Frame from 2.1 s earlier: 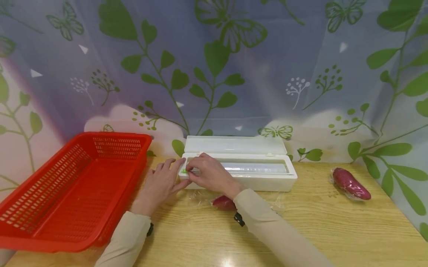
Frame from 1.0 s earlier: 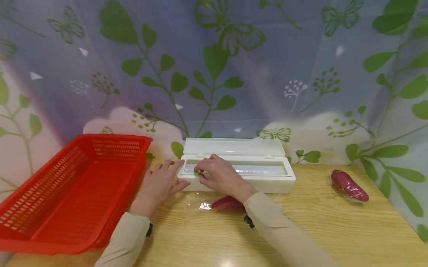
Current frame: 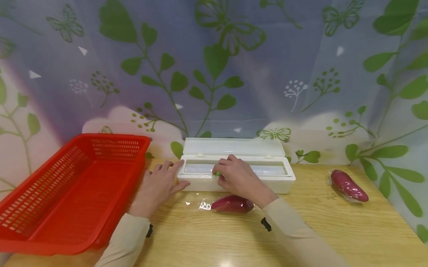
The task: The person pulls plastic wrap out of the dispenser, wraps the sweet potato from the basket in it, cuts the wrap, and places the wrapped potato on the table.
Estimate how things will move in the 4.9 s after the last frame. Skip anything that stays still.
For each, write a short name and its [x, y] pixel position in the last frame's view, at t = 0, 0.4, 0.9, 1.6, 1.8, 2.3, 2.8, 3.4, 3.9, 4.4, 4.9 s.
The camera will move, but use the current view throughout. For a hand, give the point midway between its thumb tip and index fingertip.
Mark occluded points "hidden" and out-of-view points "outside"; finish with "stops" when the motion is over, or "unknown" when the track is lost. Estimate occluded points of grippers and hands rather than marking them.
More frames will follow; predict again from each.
green slide cutter: [217, 174] [228, 174] [229, 174] [232, 174] [232, 174] [233, 174] [235, 175] [237, 174] [242, 174] [255, 175] [263, 175]
left hand: [188, 170] [188, 170] [197, 170] stops
right hand: [219, 174] [229, 175] [228, 175] [231, 174] [232, 174] [233, 174] [234, 175] [237, 175] [241, 175] [253, 174] [261, 175]

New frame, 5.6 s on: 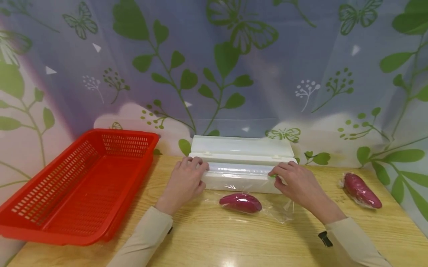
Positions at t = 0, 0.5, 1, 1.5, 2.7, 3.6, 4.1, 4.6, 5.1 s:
green slide cutter: [274, 176] [274, 176] [275, 176] [279, 176] [293, 177] [295, 177] [295, 177] [299, 177] [299, 177]
right hand: [271, 175] [271, 176] [273, 176] [277, 176] [289, 177] [291, 178] [292, 177] [294, 178] [290, 176]

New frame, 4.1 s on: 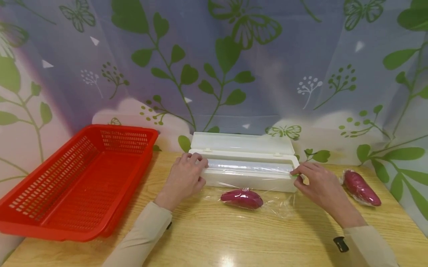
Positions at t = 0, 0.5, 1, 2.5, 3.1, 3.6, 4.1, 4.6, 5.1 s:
purple sweet potato: [242, 199] [242, 199] [242, 199] [242, 209] [242, 211] [242, 212] [241, 212] [242, 211] [240, 205]
clear plastic wrap sheet: [247, 192] [247, 192] [247, 192] [247, 209] [246, 212] [246, 214] [243, 214] [244, 214] [242, 207]
left hand: [204, 168] [204, 168] [208, 171] [197, 200] [200, 207] [227, 206] [225, 205] [224, 201] [228, 198]
right hand: [292, 175] [294, 175] [290, 174] [293, 210] [286, 220] [265, 214] [254, 209] [252, 211] [249, 204]

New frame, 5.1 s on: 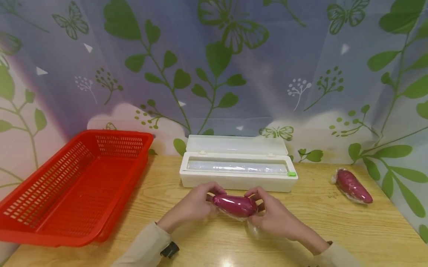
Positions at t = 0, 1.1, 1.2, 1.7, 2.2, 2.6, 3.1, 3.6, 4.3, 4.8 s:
purple sweet potato: [235, 205] [239, 210] [239, 211] [239, 211] [239, 209] [238, 210] [239, 210] [260, 207] [306, 203] [332, 195]
clear plastic wrap sheet: [235, 207] [239, 210] [239, 211] [239, 211] [239, 209] [238, 210] [239, 210] [260, 207] [306, 203] [332, 195]
left hand: [223, 199] [224, 206] [224, 205] [225, 206] [225, 203] [208, 180] [200, 174] [203, 176] stops
right hand: [244, 204] [243, 207] [243, 209] [245, 209] [244, 204] [244, 210] [245, 211] [263, 209] [307, 206] [331, 199]

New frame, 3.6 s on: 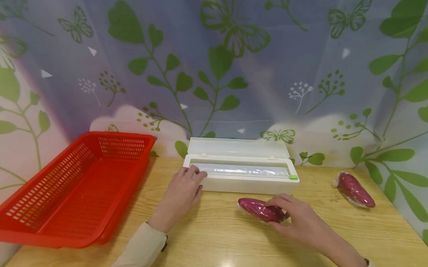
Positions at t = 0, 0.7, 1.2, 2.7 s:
purple sweet potato: [261, 210] [307, 206] [333, 198] [332, 189]
clear plastic wrap sheet: [261, 210] [307, 206] [333, 198] [332, 189]
right hand: [264, 211] [308, 209] [333, 202] [327, 191]

